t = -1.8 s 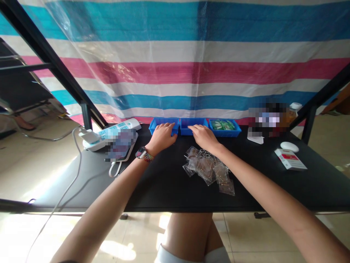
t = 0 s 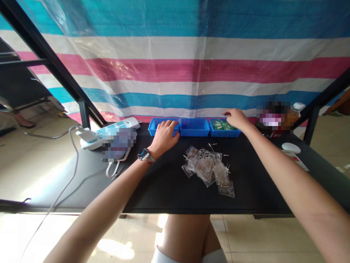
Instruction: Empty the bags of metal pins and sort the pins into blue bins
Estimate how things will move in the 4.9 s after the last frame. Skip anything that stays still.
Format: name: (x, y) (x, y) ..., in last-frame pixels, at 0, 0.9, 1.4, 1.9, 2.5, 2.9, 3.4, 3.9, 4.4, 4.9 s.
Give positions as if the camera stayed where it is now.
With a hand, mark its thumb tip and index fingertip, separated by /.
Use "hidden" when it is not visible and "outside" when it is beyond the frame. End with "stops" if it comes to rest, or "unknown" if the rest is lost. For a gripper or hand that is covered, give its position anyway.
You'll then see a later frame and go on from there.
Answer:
blue plastic bin: (224, 127) (249, 150) (261, 170) (253, 162) (240, 149) (233, 143) (215, 144) (208, 143) (230, 122) (224, 127)
pile of clear bags and metal pins: (208, 168) (208, 168) (215, 173) (207, 167) (202, 161) (197, 159) (205, 175) stops
bunch of green bags of pins: (223, 125) (249, 147) (260, 166) (246, 160) (228, 152) (220, 154) (201, 154) (206, 160) stops
left hand: (176, 133)/(179, 124) (199, 148)/(203, 138) (215, 187)/(225, 164) (224, 218)/(242, 204) (221, 198)/(236, 187) (220, 197)/(237, 190) (219, 195)/(227, 190) (220, 192)/(232, 189) stops
right hand: (228, 118)/(220, 115) (263, 140)/(256, 139) (275, 166)/(268, 162) unknown

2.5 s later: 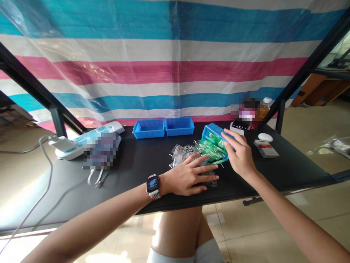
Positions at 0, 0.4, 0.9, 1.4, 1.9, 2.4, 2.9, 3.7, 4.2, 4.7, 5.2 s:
blue plastic bin: (217, 142) (209, 138) (191, 140) (186, 140) (210, 119) (207, 124) (208, 124) (205, 123) (204, 123) (203, 121) (203, 121)
pile of clear bags and metal pins: (189, 159) (184, 157) (193, 172) stops
bunch of green bags of pins: (212, 148) (204, 150) (187, 152) (193, 157) stops
left hand: (206, 190)/(219, 179) (205, 189)/(220, 181) (204, 187)/(212, 182) (205, 185)/(215, 180) (205, 186)/(213, 178) (203, 187)/(214, 181) (177, 137)/(178, 126) (168, 131)/(168, 125) (168, 130)/(169, 124) (168, 129)/(169, 124) (171, 137)/(173, 122)
right hand: (226, 142)/(220, 133) (215, 151)/(207, 138) (200, 155)/(189, 144) (194, 154)/(181, 146) (221, 114)/(218, 112) (214, 117)/(216, 120) (212, 118)/(211, 118) (192, 129)/(190, 123) (192, 129)/(190, 124) (192, 128)/(190, 123) (199, 130)/(196, 116)

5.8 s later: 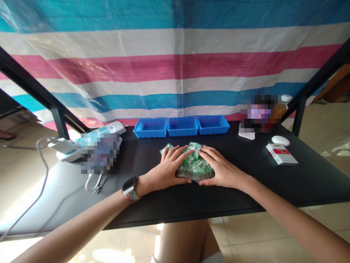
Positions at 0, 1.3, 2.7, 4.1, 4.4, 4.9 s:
pile of clear bags and metal pins: (191, 174) (190, 168) (190, 168) (188, 168) (187, 163) (187, 165)
bunch of green bags of pins: (191, 161) (195, 148) (196, 156) (190, 154) (187, 152) (186, 153)
left hand: (191, 182)/(194, 151) (168, 147)/(164, 137) (163, 180)/(163, 151) (177, 173)/(188, 153) (183, 166)/(186, 152) (184, 164)/(183, 151)
right hand: (200, 184)/(195, 152) (215, 132)/(212, 130) (224, 155)/(225, 136) (193, 175)/(184, 152) (192, 160)/(186, 152) (192, 158)/(187, 151)

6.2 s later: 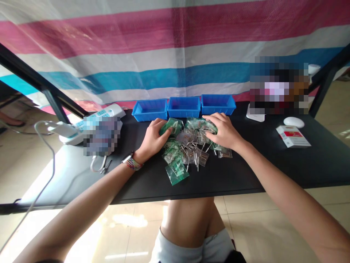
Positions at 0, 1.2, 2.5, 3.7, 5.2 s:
bunch of green bags of pins: (190, 136) (196, 143) (189, 141) (186, 140) (187, 149)
left hand: (172, 127)/(171, 128) (179, 139)/(182, 125) (190, 174)/(200, 151) (197, 166)/(192, 146) (167, 112)/(169, 101)
right hand: (207, 131)/(201, 119) (220, 241)/(215, 250) (203, 136)/(202, 122) (194, 137)/(194, 120) (204, 112)/(200, 108)

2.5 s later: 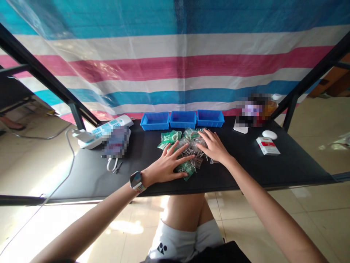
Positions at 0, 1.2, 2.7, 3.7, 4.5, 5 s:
left hand: (187, 175)/(195, 156) (193, 168)/(189, 153) (169, 124)/(171, 115) (174, 126)/(175, 120) (171, 126)/(169, 122) (171, 123)/(169, 119)
right hand: (198, 144)/(198, 133) (191, 145)/(191, 131) (200, 125)/(196, 121) (198, 125)/(195, 121) (198, 125)/(197, 120) (197, 123)/(198, 117)

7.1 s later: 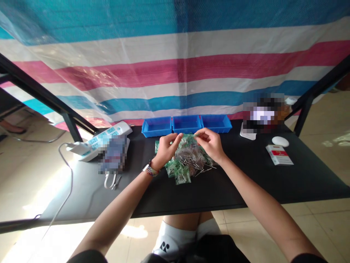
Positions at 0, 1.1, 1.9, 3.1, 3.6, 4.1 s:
small green bag of pins: (189, 140) (204, 121) (210, 124) stops
small clear bag of pins: hidden hidden hidden (189, 142) (188, 145) (183, 137)
left hand: (183, 133)/(178, 146) (185, 139)/(184, 138) (185, 146)/(188, 145) (192, 147)/(186, 142) (185, 138)/(187, 148) (180, 134)/(179, 133)
right hand: (194, 136)/(195, 136) (207, 126)/(208, 125) (205, 155)/(205, 153) (190, 148)/(193, 146) (192, 144)/(190, 145) (199, 139)/(193, 131)

